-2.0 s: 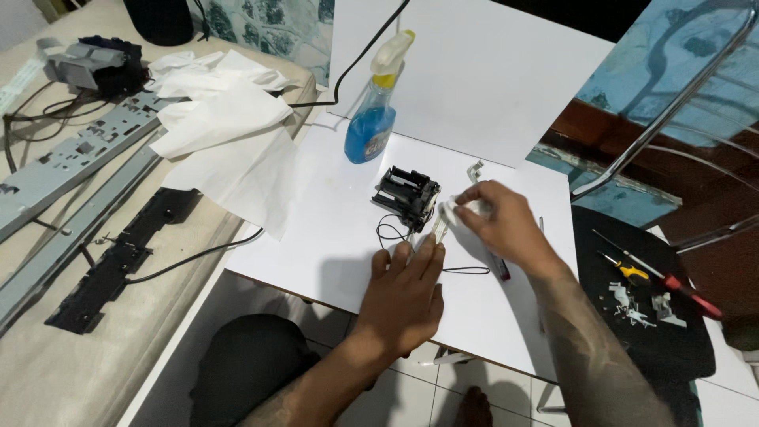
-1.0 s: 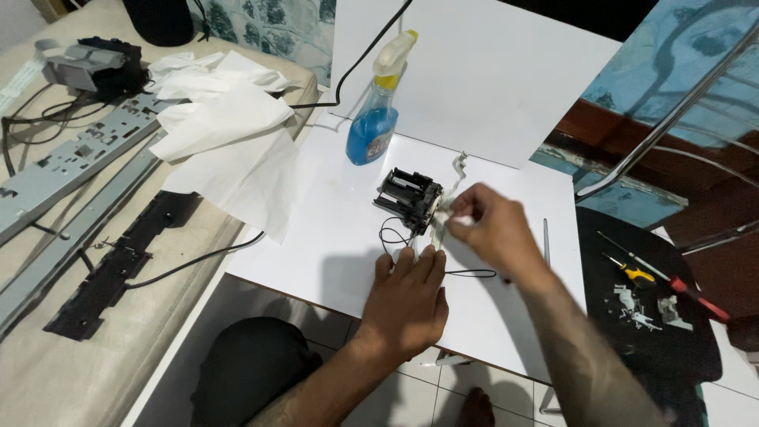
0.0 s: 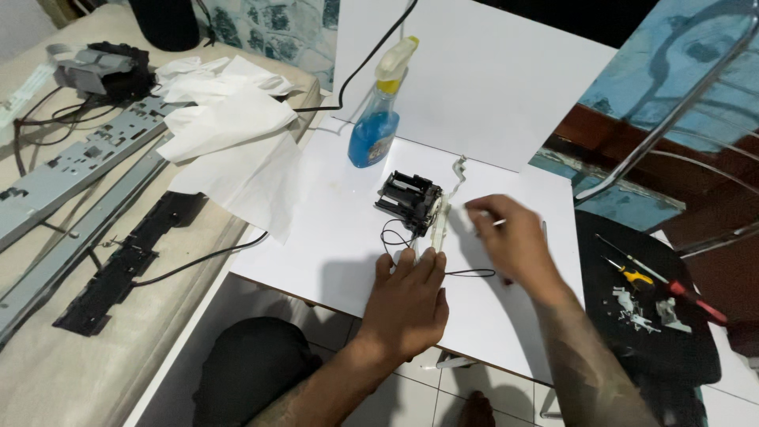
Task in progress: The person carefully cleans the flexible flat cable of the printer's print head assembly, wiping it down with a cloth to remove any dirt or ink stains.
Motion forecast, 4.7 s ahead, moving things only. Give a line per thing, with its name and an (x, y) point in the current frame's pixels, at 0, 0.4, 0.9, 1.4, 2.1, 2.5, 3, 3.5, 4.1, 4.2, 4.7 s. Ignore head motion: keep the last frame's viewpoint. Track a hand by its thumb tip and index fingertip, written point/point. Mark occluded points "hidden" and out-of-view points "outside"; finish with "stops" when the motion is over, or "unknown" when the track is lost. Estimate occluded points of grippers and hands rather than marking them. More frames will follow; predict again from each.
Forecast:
black print head assembly with white flat cable: (409, 200) (409, 200) (409, 200) (409, 200) (409, 200) (409, 200) (409, 200) (411, 205) (448, 161) (452, 157) (445, 136)
small crumpled white tissue: (489, 222) (446, 218) (452, 217) (447, 200) (448, 196) (509, 215) (556, 261) (546, 264) (543, 270) (538, 271) (529, 263)
left hand: (440, 295)/(441, 255) (439, 296)/(440, 256) (440, 296)/(440, 256) (439, 297)/(441, 257) (438, 298)/(441, 257) (428, 264)/(421, 228) (400, 217)/(432, 148) (402, 227)/(428, 176) (455, 175)/(440, 145) (450, 177)/(443, 135) (409, 138)/(466, 131)
right hand: (473, 217)/(466, 211) (447, 218)/(443, 217) (452, 213)/(451, 212) (450, 200)/(447, 198) (461, 201)/(458, 206) (519, 212)/(515, 206) (564, 273)/(558, 253) (563, 274)/(545, 253) (549, 271)/(544, 258) (545, 271)/(540, 258) (536, 261)/(524, 253)

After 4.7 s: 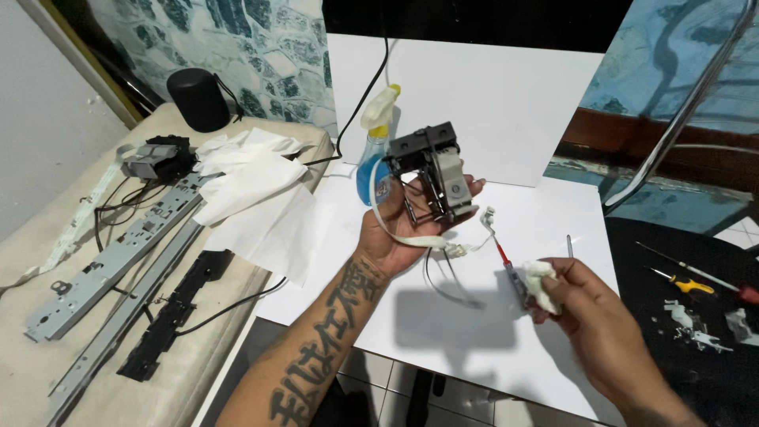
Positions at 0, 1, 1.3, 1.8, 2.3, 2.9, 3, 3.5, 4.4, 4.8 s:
black print head assembly with white flat cable: (432, 171) (477, 224) (462, 229) (476, 225) (453, 207) (451, 206) (447, 206) (459, 216) (458, 222) (461, 225)
small crumpled white tissue: (542, 285) (542, 249) (550, 237) (523, 228) (487, 213) (489, 204) (480, 214) (503, 207) (485, 228) (487, 231)
left hand: (390, 181)/(451, 163) (469, 261)/(479, 204) (471, 258)/(495, 209) (486, 252)/(495, 206) (473, 239)/(470, 197) (473, 236)/(463, 195) (471, 235)/(462, 196) (465, 237)/(461, 215) (465, 249)/(459, 254) (461, 260)/(462, 267)
right hand: (549, 282)/(537, 274) (532, 263)/(524, 235) (564, 249)/(556, 223) (512, 226)/(519, 218) (479, 211)/(483, 207) (476, 198)/(483, 200) (475, 207)/(482, 206) (501, 207)/(502, 193) (497, 219)/(483, 213) (501, 217)/(489, 211)

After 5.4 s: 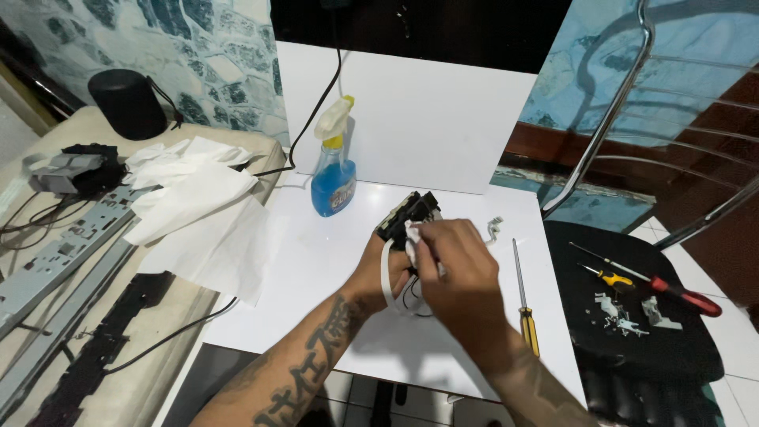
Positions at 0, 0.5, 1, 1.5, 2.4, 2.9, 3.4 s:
black print head assembly with white flat cable: (409, 225) (412, 228) (419, 237) (423, 238) (429, 240) (421, 239) (414, 233)
small crumpled white tissue: (414, 240) (418, 241) (498, 223) (467, 223) (481, 218) (492, 222) (434, 247)
left hand: (418, 270)/(433, 263) (423, 269)/(423, 269) (441, 270)/(459, 226) (424, 258)/(429, 269) (434, 258)/(450, 230) (437, 263)/(436, 264) (416, 257)/(402, 262)
right hand: (429, 233)/(422, 227) (431, 235)/(421, 228) (504, 228)/(501, 198) (461, 229)/(464, 215) (473, 210)/(481, 201) (495, 215)/(500, 203) (442, 251)/(439, 244)

